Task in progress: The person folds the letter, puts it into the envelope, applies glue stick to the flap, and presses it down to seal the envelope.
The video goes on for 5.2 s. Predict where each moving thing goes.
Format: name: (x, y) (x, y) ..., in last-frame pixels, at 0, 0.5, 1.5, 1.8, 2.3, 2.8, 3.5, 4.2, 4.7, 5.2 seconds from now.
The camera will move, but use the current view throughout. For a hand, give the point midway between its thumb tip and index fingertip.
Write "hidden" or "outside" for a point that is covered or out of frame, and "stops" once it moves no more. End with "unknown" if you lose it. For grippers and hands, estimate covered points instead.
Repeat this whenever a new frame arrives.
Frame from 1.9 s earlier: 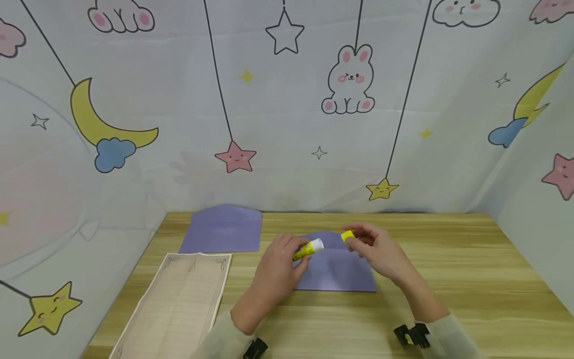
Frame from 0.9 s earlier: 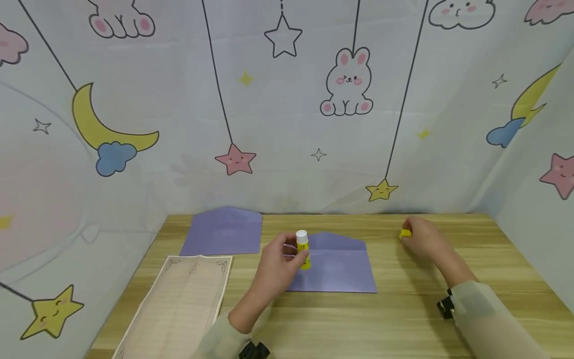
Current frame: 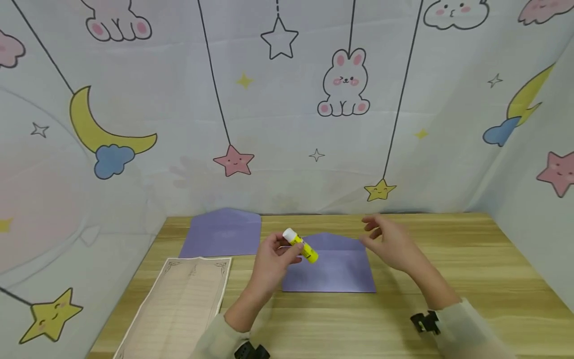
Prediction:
right hand: (355, 228) (311, 247) stops

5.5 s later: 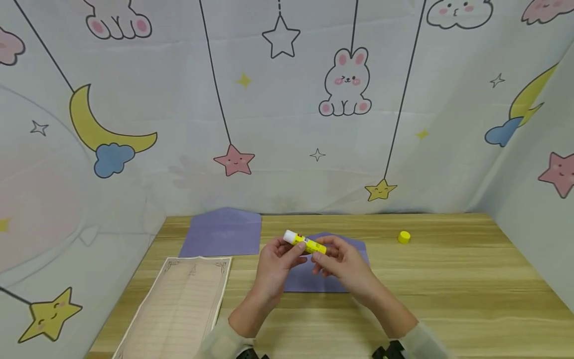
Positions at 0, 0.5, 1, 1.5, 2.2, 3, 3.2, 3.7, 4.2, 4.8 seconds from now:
yellow glue stick: (305, 242) (320, 233) (339, 231) (351, 241) (344, 248) (326, 253) (317, 254) (318, 255) (340, 255) (332, 254)
left hand: (298, 239) (294, 237) (293, 238) (296, 255) (303, 268) unknown
right hand: (309, 246) (322, 235) (338, 228) (345, 232) (337, 240) (317, 249) (308, 250) (308, 250) (331, 251) (323, 251)

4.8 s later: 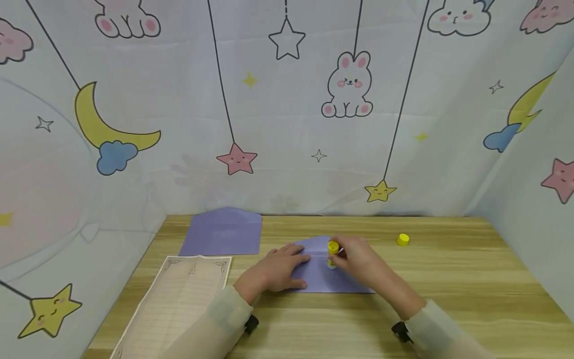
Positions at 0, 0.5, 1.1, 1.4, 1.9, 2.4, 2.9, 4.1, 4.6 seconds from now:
yellow glue stick: (332, 254) (317, 254) (322, 255) (332, 255) (345, 248) (347, 240) (343, 231) (314, 232) (315, 234)
right hand: (323, 251) (308, 252) (312, 250) (322, 251) (336, 243) (342, 235) (343, 226) (323, 234) (321, 241)

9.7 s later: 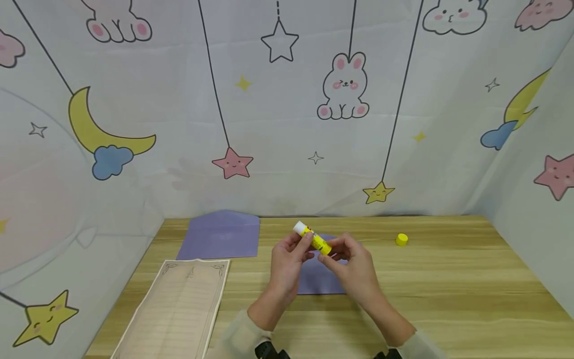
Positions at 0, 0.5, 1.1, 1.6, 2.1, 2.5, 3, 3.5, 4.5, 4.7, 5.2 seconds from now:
yellow glue stick: (312, 238) (307, 237) (300, 237) (293, 239) (300, 245) (301, 248) (301, 249) (303, 249) (308, 250) stops
yellow glue stick cap: (402, 239) (402, 239) (402, 239) (402, 239) (402, 238) (398, 238) (361, 237) (335, 241) (327, 246) (326, 247) (323, 249)
left hand: (307, 231) (302, 228) (299, 229) (293, 236) (298, 244) (300, 248) (300, 248) (300, 249) (303, 251) stops
right hand: (316, 249) (317, 248) (358, 229) (387, 228) (390, 236) (386, 235) (354, 233) (330, 241) (322, 248) stops

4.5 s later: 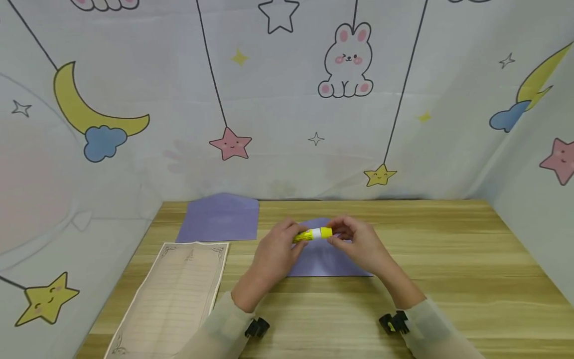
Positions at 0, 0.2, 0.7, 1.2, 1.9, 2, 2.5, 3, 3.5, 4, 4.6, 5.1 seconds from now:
yellow glue stick cap: (326, 232) (325, 233) (322, 236) (322, 235) (321, 236) (323, 237) (323, 236) (323, 238) (324, 237) (312, 224) (293, 226) (298, 235)
right hand: (322, 233) (321, 233) (318, 233) (319, 234) (317, 235) (317, 237) (317, 237) (317, 239) (317, 237) (316, 228) (310, 236) (308, 243)

